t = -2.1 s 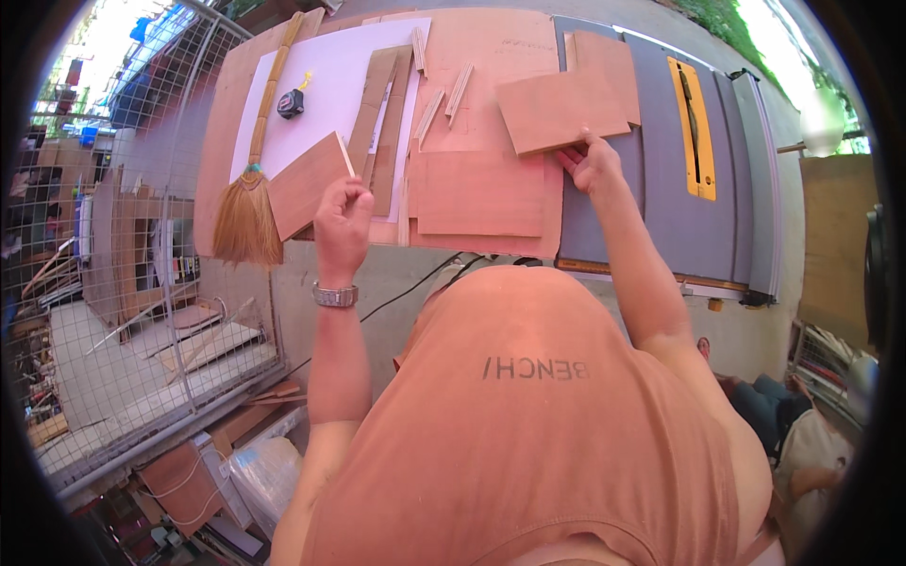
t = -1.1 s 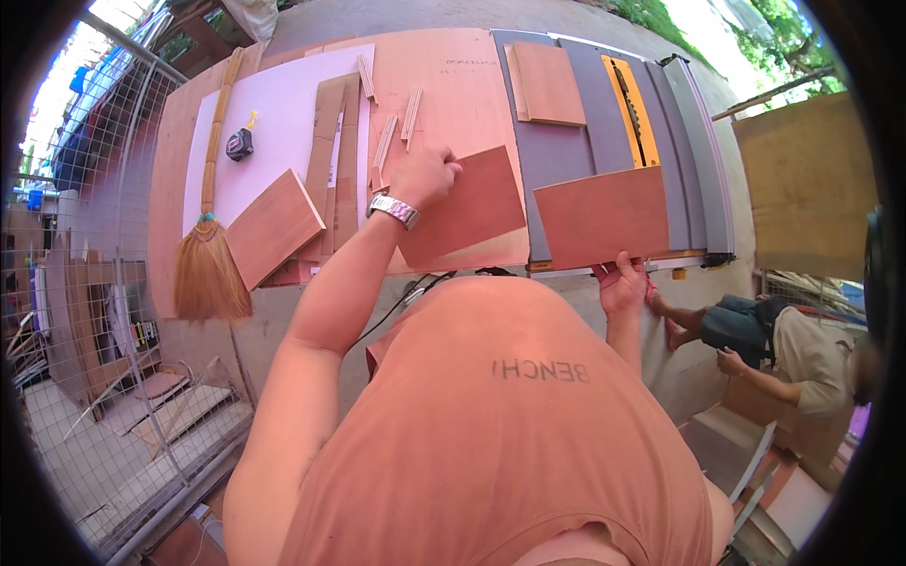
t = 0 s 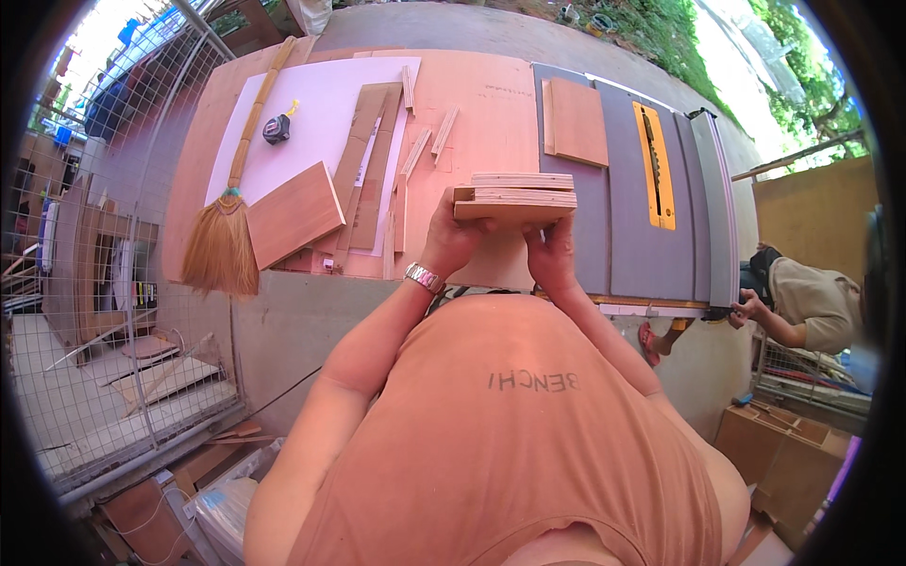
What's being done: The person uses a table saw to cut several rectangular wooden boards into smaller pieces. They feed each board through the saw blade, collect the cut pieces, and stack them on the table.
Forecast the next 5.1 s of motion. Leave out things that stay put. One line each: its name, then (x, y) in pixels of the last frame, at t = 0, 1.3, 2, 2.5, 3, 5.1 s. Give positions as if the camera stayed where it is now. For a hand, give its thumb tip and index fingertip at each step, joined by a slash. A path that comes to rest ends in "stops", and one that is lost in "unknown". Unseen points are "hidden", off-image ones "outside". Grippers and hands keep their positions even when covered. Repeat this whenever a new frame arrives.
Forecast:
stack of small plywood boards: (515, 201) (518, 205) (519, 224) (515, 212) (503, 212) (475, 436)
small plywood board: (576, 122) (563, 130) (553, 185) (519, 184) hidden hidden
left hand: (491, 222)/(477, 194) (492, 231)/(479, 205) (492, 247)/(472, 208) (491, 242)/(467, 191) (484, 245)/(464, 205) (490, 470)/(440, 449)
right hand: (528, 224)/(547, 195) (552, 174)/(583, 143) (569, 160)/(591, 177) (610, 153)/(555, 150) (562, 236)/(538, 199) (507, 456)/(483, 409)

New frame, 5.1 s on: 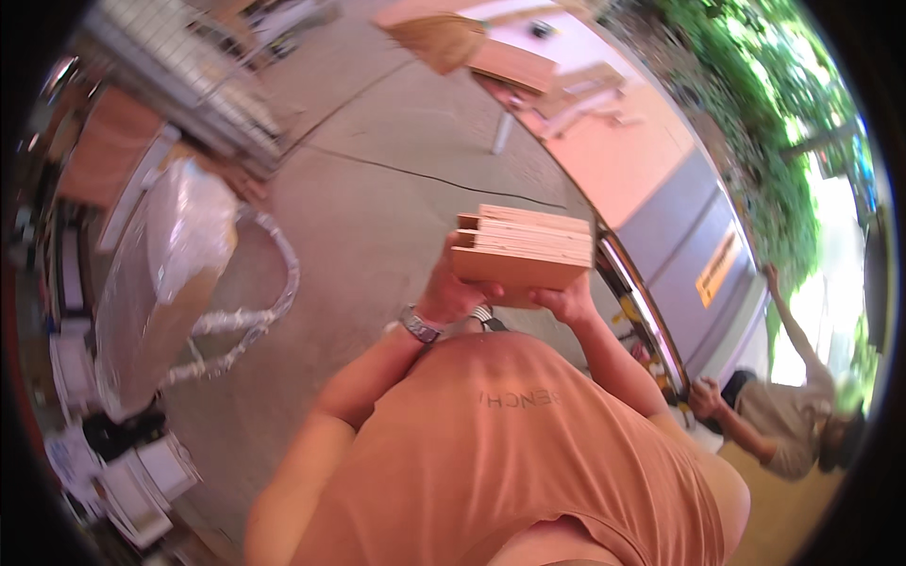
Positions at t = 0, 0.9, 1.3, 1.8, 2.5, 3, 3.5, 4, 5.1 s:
stack of small plywood boards: (522, 252) (315, 339) (274, 356) (218, 379) hidden hidden hidden (114, 268) (96, 210)
left hand: (505, 291)/(485, 241) (228, 544)/(232, 542) (161, 530)/(161, 527) (157, 537)/(161, 536) (166, 465)/(173, 463) (150, 415)/(153, 416) (116, 359)/(119, 361) (106, 349)/(110, 357) unknown
right hand: (525, 294)/(540, 244) (417, 338)/(417, 313) (286, 360)/(276, 330) (224, 385)/(217, 359) (195, 406)/(194, 383) (149, 376)/(151, 355) (145, 368)/(152, 355) (112, 272)/(115, 256) (94, 220)/(98, 209)

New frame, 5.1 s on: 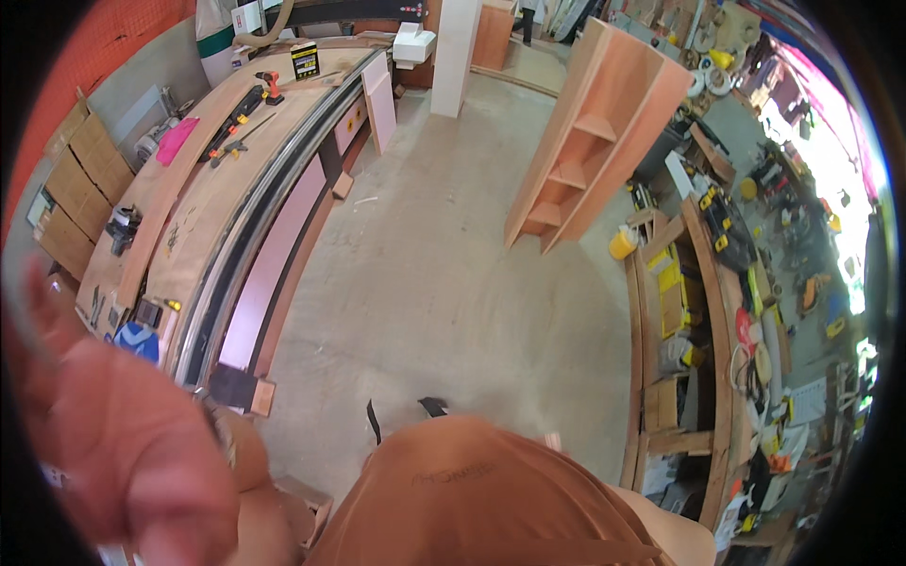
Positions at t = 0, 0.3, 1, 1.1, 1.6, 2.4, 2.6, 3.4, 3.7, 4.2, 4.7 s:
stack of small plywood boards: (552, 441) (533, 289) (423, 139) (412, 125) (371, 78) (293, 71) (294, 71) stops
left hand: (269, 563)/(60, 418) (287, 186)/(268, 40) (305, 23)/outside (306, 18)/outside (284, 16)/outside (234, 61)/(214, 64) (297, 169)/(292, 179) (336, 183)/(340, 193) (338, 186)/(342, 196) (345, 186)/(350, 197) (342, 179)/(348, 190)
right hand: (538, 461)/(556, 448) (540, 306)/(562, 297) (413, 142)/(425, 136) (417, 134)/(428, 129) (398, 104)/(407, 96) (305, 89)/(313, 82) (307, 90)/(314, 83) (314, 100)/(319, 87) (315, 102)/(322, 88) (316, 101)/(321, 88) (322, 103)/(329, 93)

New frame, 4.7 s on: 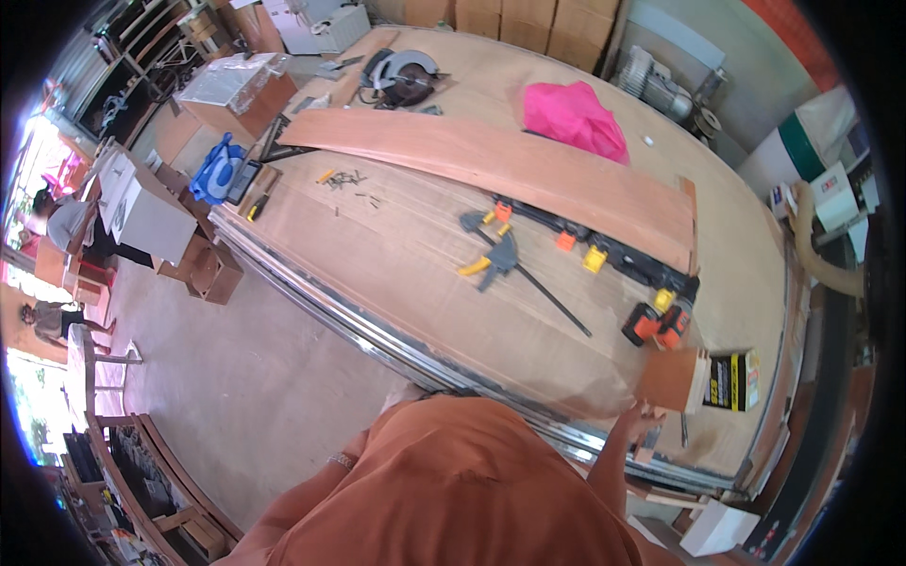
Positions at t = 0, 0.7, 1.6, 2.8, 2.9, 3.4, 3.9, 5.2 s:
bundle of long plywood planks: (510, 166) (510, 166) (487, 184) (476, 158) (477, 151) (444, 161) (415, 241) (497, 406)
left hand: (383, 434)/(381, 432) (355, 288)/(362, 295) (403, 234)/(409, 242) (393, 141)/(404, 143) (389, 138)/(401, 140) (366, 157)/(391, 146) (361, 239)/(401, 217) (360, 325)/(347, 285)
right hand: (640, 399)/(661, 411) (630, 227)/(653, 223) (689, 251)/(689, 262) (725, 209)/(716, 220) (739, 205)/(730, 216) (776, 369)/(771, 367) (720, 420)/(719, 414) (687, 499)/(682, 490)

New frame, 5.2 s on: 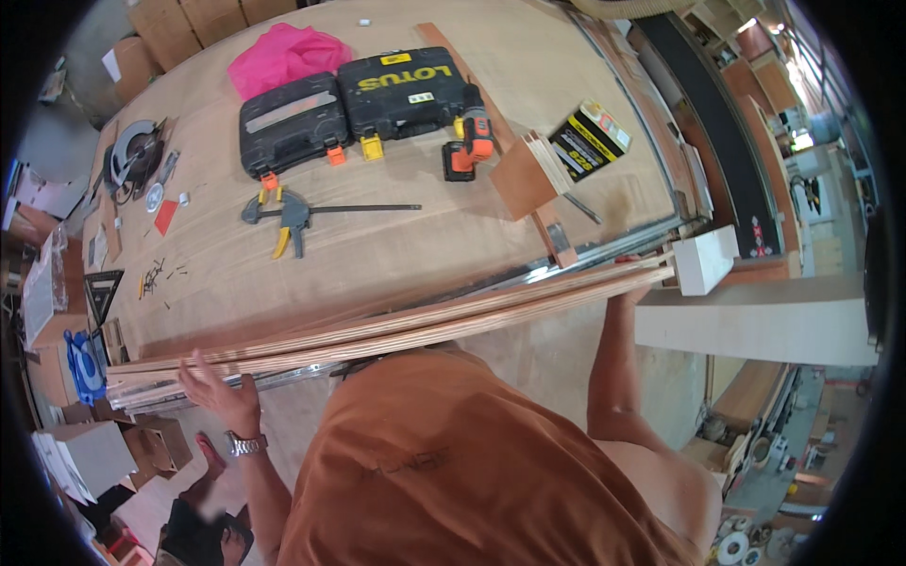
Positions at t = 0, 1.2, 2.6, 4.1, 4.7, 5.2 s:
bundle of long plywood planks: (403, 330) (341, 309) (312, 296) (230, 324) stops
left hand: (240, 373)/(197, 354) (265, 343)/(249, 316) (320, 305)/(299, 281) (132, 348)/(135, 354) stops
right hand: (645, 261)/(632, 258) (562, 238)/(570, 233) (380, 274)/(372, 231) (403, 287)/(387, 243) (393, 291)/(378, 247) (387, 296)/(375, 244)

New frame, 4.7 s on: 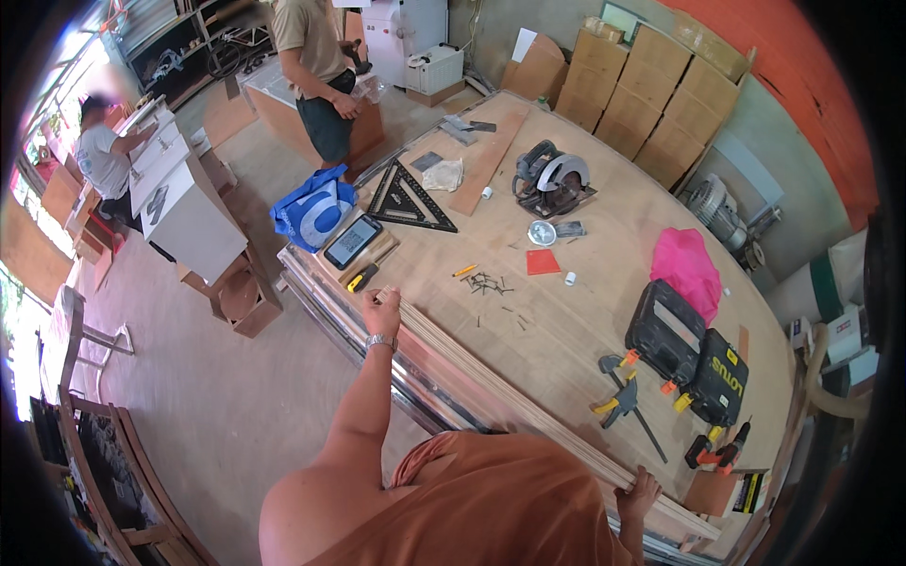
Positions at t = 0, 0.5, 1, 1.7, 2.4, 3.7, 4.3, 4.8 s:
bundle of long plywood planks: (521, 408) (526, 409) (524, 417) (520, 416) (520, 408) (523, 410) (523, 409) (571, 444)
left hand: (395, 289)/(383, 294) (395, 288)/(383, 295) (392, 286)/(380, 290) (390, 291)/(381, 297) (394, 287)/(385, 296) (395, 286)/(384, 294) (388, 281)/(373, 287) (492, 516)/(468, 520)
right hand: (615, 495)/(642, 468) (609, 494)/(640, 464) (609, 492)/(636, 468) (610, 495)/(634, 475) (613, 493)/(639, 469) (612, 493)/(639, 470) (618, 495)/(638, 463) (612, 482)/(626, 457)

